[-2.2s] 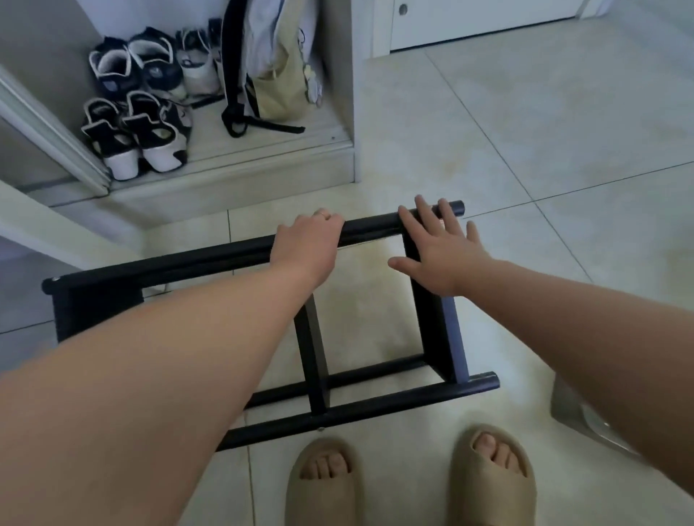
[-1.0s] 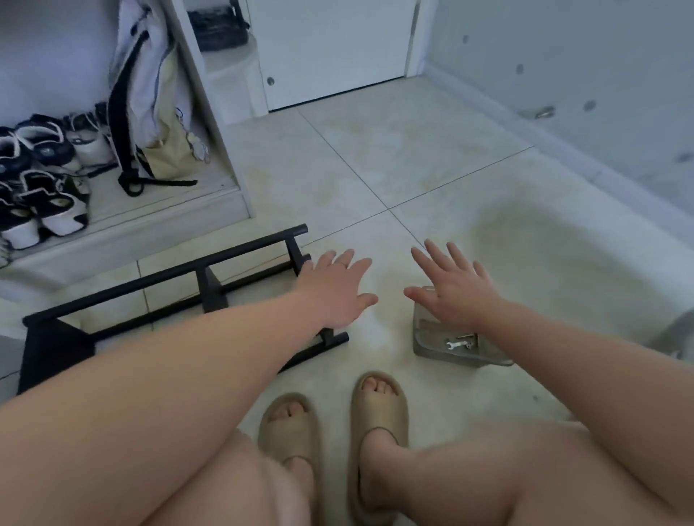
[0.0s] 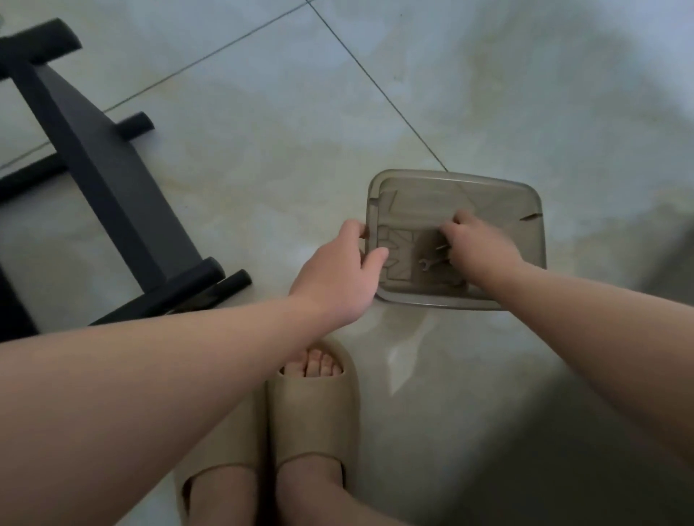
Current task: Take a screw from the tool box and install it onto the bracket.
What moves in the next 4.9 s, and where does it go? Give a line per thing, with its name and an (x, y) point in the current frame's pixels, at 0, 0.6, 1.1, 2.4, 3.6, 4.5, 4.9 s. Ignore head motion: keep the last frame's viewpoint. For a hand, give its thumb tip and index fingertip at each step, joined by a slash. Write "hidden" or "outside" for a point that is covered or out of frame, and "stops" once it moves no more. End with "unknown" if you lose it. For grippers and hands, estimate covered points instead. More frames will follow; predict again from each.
black shelf rack (bracket): (98, 174) (98, 174) (98, 174) outside outside outside outside
long metal screw: hidden (437, 218) (359, 170) (182, 289) (176, 313) (169, 304) hidden
left hand: (380, 243)/(369, 235) (368, 258)/(355, 245) outside/(11, 370) (160, 275)/(170, 292) (160, 266)/(165, 295) (144, 246)/(139, 270) (253, 236)/(248, 227)
right hand: (458, 245)/(451, 239) (457, 223)/(452, 222) (370, 196)/(270, 227) (215, 306)/(184, 311) (186, 314)/(153, 316) (160, 309)/(186, 300) (351, 300)/(353, 231)

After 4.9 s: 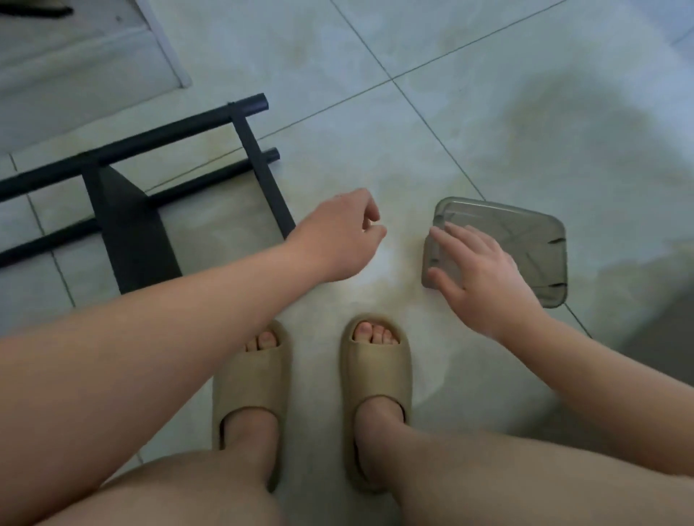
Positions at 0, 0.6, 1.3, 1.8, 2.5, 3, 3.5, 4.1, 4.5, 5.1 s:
black shelf rack (bracket): (132, 233) (132, 233) (132, 233) (132, 233) (132, 233) (132, 233) (132, 233) (125, 224) (138, 222) (165, 216)
small metal nut: hidden hidden hidden hidden hidden hidden (347, 207) hidden hidden (281, 253)
left hand: (383, 221)/(377, 217) (444, 265)/(446, 256) (436, 265)/(440, 256) (435, 265)/(427, 254) (428, 265)/(428, 253) (420, 261)/(421, 257) (312, 189)/(339, 220) (284, 211)/(282, 232) (296, 219)/(279, 238) (294, 238)/(308, 248)
right hand: (431, 272)/(434, 229) (492, 260)/(485, 249) (480, 247)/(484, 254) (474, 247)/(470, 237) (482, 254)/(480, 253) (474, 238)/(467, 240) (356, 217)/(342, 196) (304, 262)/(316, 257) (303, 270)/(328, 268) (311, 299)/(309, 203)

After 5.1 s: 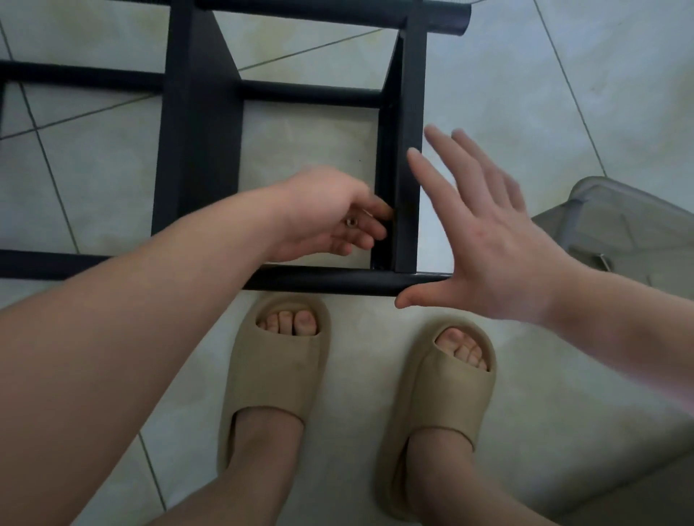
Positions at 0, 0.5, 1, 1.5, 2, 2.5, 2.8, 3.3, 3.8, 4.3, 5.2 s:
black shelf rack (bracket): (197, 136) (197, 126) stops
left hand: (374, 203)/(390, 221) (360, 231)/(380, 226) (389, 239)/(387, 245) (391, 255)/(397, 258) (388, 257)/(395, 263) (392, 257)/(398, 262) (386, 260)/(395, 262) (389, 261)/(394, 264) (390, 264)/(394, 263) (388, 263)/(395, 263) (389, 257)/(399, 259)
right hand: (394, 304)/(415, 155) (392, 298)/(380, 156) (389, 301)/(393, 152) stops

